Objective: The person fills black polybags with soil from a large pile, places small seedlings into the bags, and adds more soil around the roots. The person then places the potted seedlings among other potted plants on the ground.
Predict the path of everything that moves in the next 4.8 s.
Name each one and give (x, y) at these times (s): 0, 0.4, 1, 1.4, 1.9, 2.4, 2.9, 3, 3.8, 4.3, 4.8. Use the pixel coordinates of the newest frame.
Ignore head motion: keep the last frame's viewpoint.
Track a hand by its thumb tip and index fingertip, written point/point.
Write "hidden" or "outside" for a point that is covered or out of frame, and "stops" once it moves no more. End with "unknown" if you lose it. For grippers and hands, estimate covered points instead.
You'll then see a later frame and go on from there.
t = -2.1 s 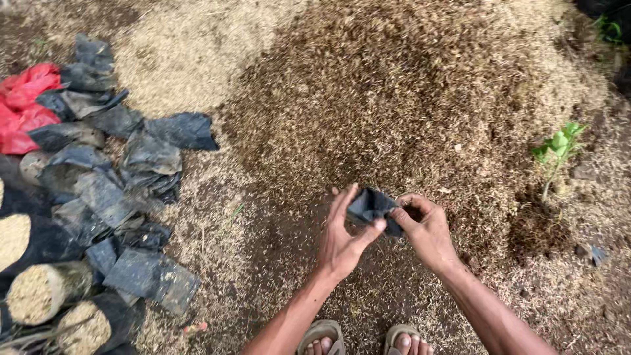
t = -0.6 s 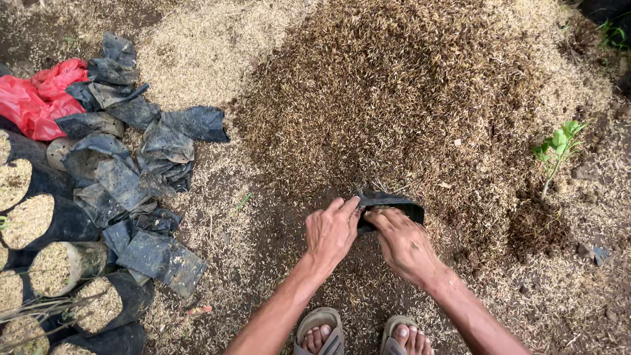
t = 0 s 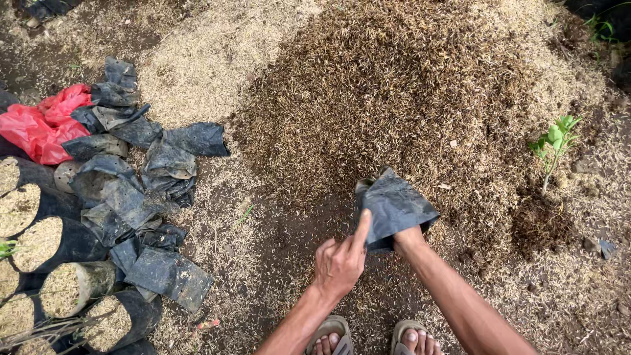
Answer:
black polybag: (392, 209) (360, 217) (359, 220) (365, 226) (367, 227) (377, 217) (367, 221) (366, 220) (365, 229) (367, 218) (354, 220)
left hand: (359, 242)/(362, 212) (335, 223)/(331, 204) (331, 214)/(331, 210) (330, 217)/(331, 213) (335, 217)/(339, 210) (344, 212)/(347, 208) (338, 214)/(341, 205) (338, 215)/(340, 206) (337, 210)/(336, 202) (340, 219)/(338, 198) (327, 219)/(318, 204)
right hand: (385, 200)/(380, 198) (397, 207)/(381, 199) (391, 182)/(397, 153) (440, 173)/(446, 162) (447, 161)/(450, 143) (439, 154)/(429, 155) (382, 147)/(393, 122) (371, 153)/(382, 115) (382, 188)/(384, 181) (391, 212)/(397, 186) (437, 227)/(441, 220)

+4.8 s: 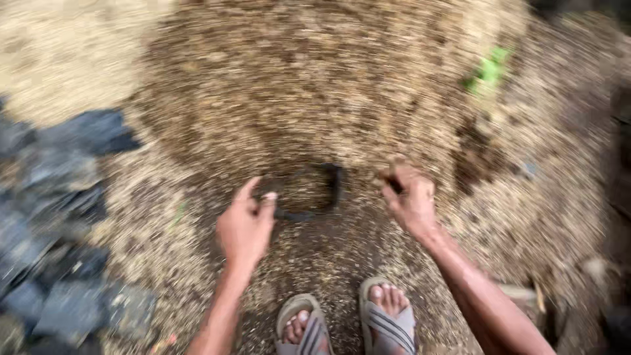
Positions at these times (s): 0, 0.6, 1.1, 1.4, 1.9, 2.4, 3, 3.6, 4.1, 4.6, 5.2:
black polybag: (301, 192) (304, 192) (304, 191) (307, 191) (316, 183) (315, 199) (309, 204) (314, 197) (304, 194) (305, 190) (309, 189)
green seedling with root ball: (483, 113) (480, 116) (538, 124) (546, 80) (452, 92) (444, 109) (385, 134) (342, 176) (306, 165) (315, 197) (292, 210)
left hand: (271, 198)/(258, 183) (269, 202)/(253, 182) (265, 205)/(251, 182) (277, 200)/(265, 181) (305, 201)/(313, 177) (310, 211)/(316, 203) (281, 194)/(279, 185) (273, 194)/(279, 179) (270, 201)/(269, 185) (273, 199)/(268, 184) (286, 194)/(281, 188)
right hand: (385, 181)/(388, 173) (457, 155)/(488, 145) (503, 151)/(507, 134) (527, 113)/(534, 81) (436, 132)/(432, 95) (431, 148)/(431, 119) (387, 173)/(367, 136) (324, 200)/(342, 180) (320, 195)/(326, 179) (321, 199)/(311, 179) (310, 215)/(304, 184)

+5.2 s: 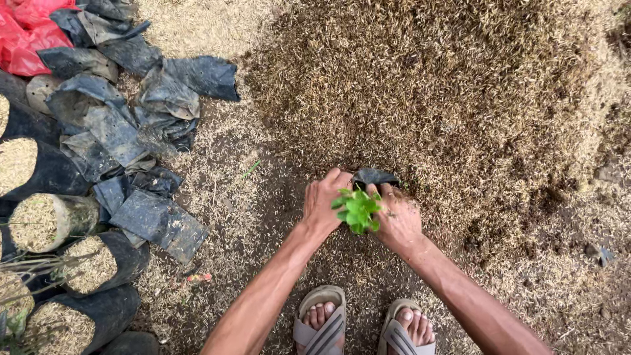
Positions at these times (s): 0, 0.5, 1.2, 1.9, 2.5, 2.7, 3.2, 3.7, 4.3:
black polybag: (373, 193) (369, 193) (371, 196) (372, 196) (369, 193) (370, 195) (377, 194) (386, 195) (386, 195)
green seedling with root ball: (360, 206) (351, 200) (382, 190) (382, 190) (382, 190) (382, 190) (382, 190) (382, 190) (380, 183)
left hand: (350, 190)/(346, 184) (337, 196)/(335, 203) (338, 190)/(336, 178) (335, 192)/(333, 172) (356, 229)/(365, 219) (358, 237)/(365, 229) (339, 217)/(348, 204) (370, 212)/(359, 164) (383, 198)/(376, 165)
right hand: (365, 218)/(371, 187) (365, 208)/(371, 182) (402, 206)/(408, 179) (429, 200)/(419, 189) (388, 207)/(379, 203) (387, 216)/(395, 214) (432, 183)/(429, 179) (427, 148)/(455, 111) (492, 149)/(476, 150)

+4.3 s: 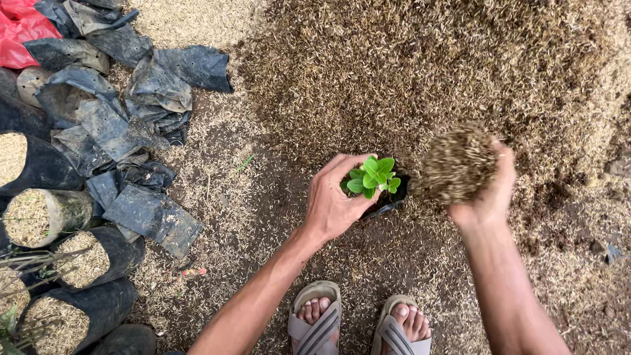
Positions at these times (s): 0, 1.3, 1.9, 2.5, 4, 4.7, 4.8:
black polybag: (381, 195) (375, 191) (367, 187) (369, 191) (369, 191) (361, 189) (362, 191)
green seedling with root ball: (374, 178) (387, 204) (382, 178) (376, 192) (373, 183) (369, 183) (371, 190)
left hand: (377, 193)/(371, 159) (330, 191)/(327, 192) (338, 184)/(329, 167) (370, 198)/(368, 173) (340, 190)/(331, 168) (323, 185)/(315, 187) (324, 186)/(316, 186)
right hand: (493, 143)/(477, 144) (418, 190)/(420, 191) (431, 115)/(444, 94) (397, 147)/(410, 117) (407, 190)/(408, 181) (393, 190)/(400, 182) (402, 191)/(404, 183)

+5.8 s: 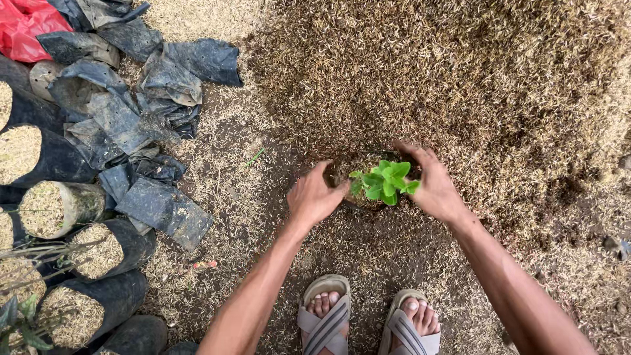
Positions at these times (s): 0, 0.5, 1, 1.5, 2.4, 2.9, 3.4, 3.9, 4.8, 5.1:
green seedling with root ball: (383, 181) (376, 196) (386, 183) (383, 176) (388, 185) (388, 179) (381, 168) (366, 151) (403, 194) (406, 211)
left hand: (341, 183)/(328, 164) (345, 189)/(326, 158) (355, 215)/(362, 208) (338, 178)/(329, 174) (344, 162)/(346, 159) (347, 173)/(354, 149) (374, 187)/(373, 158) (367, 172)/(362, 149) (394, 208)/(397, 184) (396, 220)/(405, 199)
right hand: (390, 178)/(396, 147) (371, 195)/(374, 146) (387, 176)/(381, 128) (402, 177)/(402, 168) (392, 160)/(386, 158) (402, 139)/(412, 118) (428, 141)/(435, 122) (444, 144)/(419, 142) (415, 132)/(412, 118) (369, 166)/(371, 158)

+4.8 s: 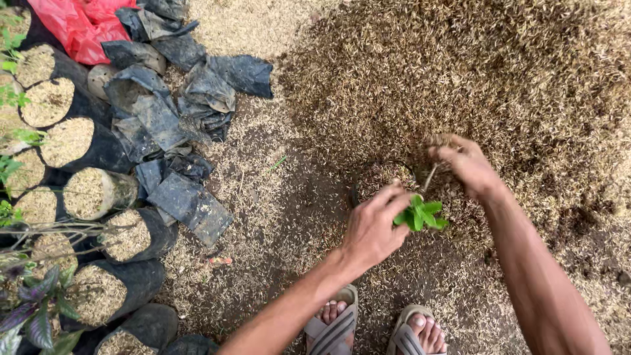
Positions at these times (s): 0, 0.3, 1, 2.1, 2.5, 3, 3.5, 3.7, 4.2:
black polybag: (383, 187) (383, 187) (383, 187) (392, 191) (391, 185) (383, 191) (400, 191) (419, 191) (439, 187)
green seedling with root ball: (416, 210) (419, 227) (396, 161) (402, 188) (398, 189) (398, 181) (402, 174) (435, 184) (441, 198)
left hand: (408, 222)/(411, 200) (409, 234)/(419, 215) (396, 176)/(393, 166) (364, 192)/(371, 168) (362, 184)/(369, 171) (355, 170)/(354, 166) (361, 178)/(368, 185) (381, 186)/(377, 176) (388, 175)/(383, 180)
right hand: (431, 153)/(429, 140) (386, 180)/(388, 174) (407, 203)/(413, 186) (417, 184)/(404, 162) (396, 179)/(391, 172) (355, 262)/(348, 245) (485, 148)/(472, 154) (454, 190)/(447, 192) (460, 195)/(475, 187)

